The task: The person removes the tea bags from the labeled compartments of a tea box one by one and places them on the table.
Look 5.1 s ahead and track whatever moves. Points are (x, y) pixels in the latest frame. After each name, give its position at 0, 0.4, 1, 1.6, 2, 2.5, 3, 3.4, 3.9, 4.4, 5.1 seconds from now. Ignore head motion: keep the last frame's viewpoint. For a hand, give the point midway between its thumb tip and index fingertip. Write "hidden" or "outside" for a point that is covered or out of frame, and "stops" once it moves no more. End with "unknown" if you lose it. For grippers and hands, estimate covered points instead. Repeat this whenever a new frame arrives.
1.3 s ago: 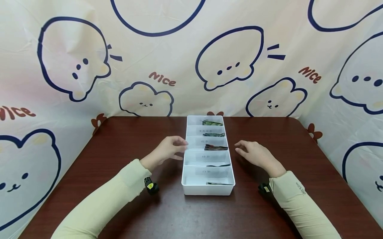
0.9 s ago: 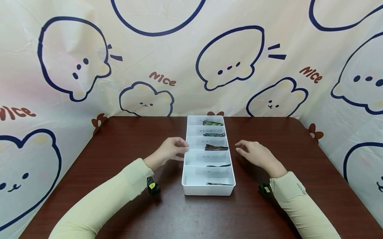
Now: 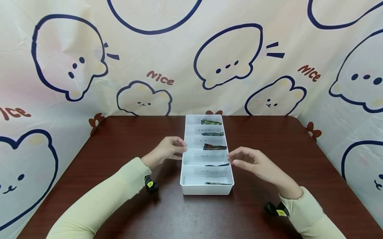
white tea bag packet: (218, 183) (218, 183) (218, 183) (218, 182) (232, 161) (247, 118) (241, 118) (238, 126) (235, 131) (234, 133) (234, 135)
right hand: (228, 159) (224, 178) (224, 185) (225, 184) (236, 151) (247, 106) (243, 109) (240, 118) (235, 124) (234, 126) (234, 127)

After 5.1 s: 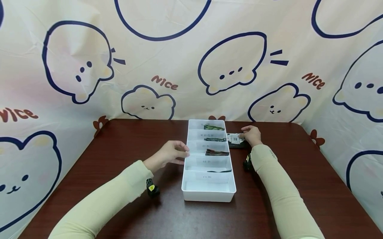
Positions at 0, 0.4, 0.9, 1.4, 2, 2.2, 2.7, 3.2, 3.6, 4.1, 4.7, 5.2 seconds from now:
green tea bag packet: (219, 171) (219, 171) (219, 171) (219, 171) (219, 171) (219, 171) (219, 171) (218, 171) (220, 164) (234, 144) (251, 125) (257, 131)
right hand: (237, 133) (236, 133) (236, 126) (225, 123) (223, 158) (224, 163) (223, 171) (222, 172) (226, 159) (240, 132) (254, 113) (258, 120)

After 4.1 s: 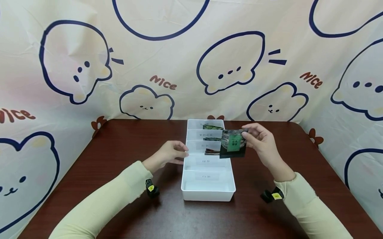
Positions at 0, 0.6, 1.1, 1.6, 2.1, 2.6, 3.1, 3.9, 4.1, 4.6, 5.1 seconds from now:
green tea bag packet: (233, 143) (250, 125) (256, 130) (257, 138) (255, 139) stops
right hand: (239, 131) (253, 113) (257, 120) (256, 129) (255, 132) (254, 133) (255, 134) (254, 123) (252, 116) (234, 121) (220, 145)

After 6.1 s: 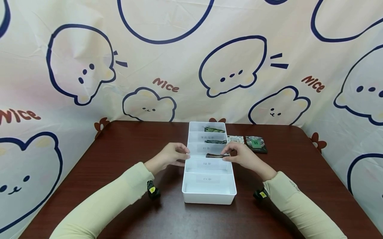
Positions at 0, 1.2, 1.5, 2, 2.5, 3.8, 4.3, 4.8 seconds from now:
red tea bag packet: (218, 155) (217, 154) (218, 150) (229, 136) (251, 127) (278, 142) (278, 145) (277, 147)
right hand: (218, 158) (218, 152) (221, 145) (235, 127) (256, 118) (277, 131) (277, 136) (276, 138)

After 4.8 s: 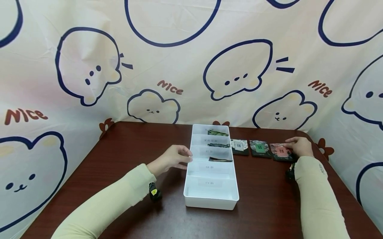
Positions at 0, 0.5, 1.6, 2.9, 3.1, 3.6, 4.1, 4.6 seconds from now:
right hand: (281, 143) (282, 144) (279, 130) (223, 151) (223, 154) (223, 157) (222, 162) (222, 162)

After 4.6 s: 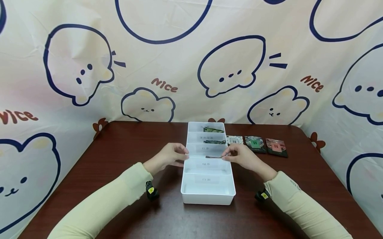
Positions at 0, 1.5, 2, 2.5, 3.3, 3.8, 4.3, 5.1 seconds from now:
red tea bag packet: (217, 157) (225, 142) (236, 136) (247, 139) (243, 156) (241, 159) (240, 161) (240, 162)
right hand: (219, 158) (229, 132) (243, 127) (254, 129) (244, 145) (241, 148) (239, 150) (238, 152)

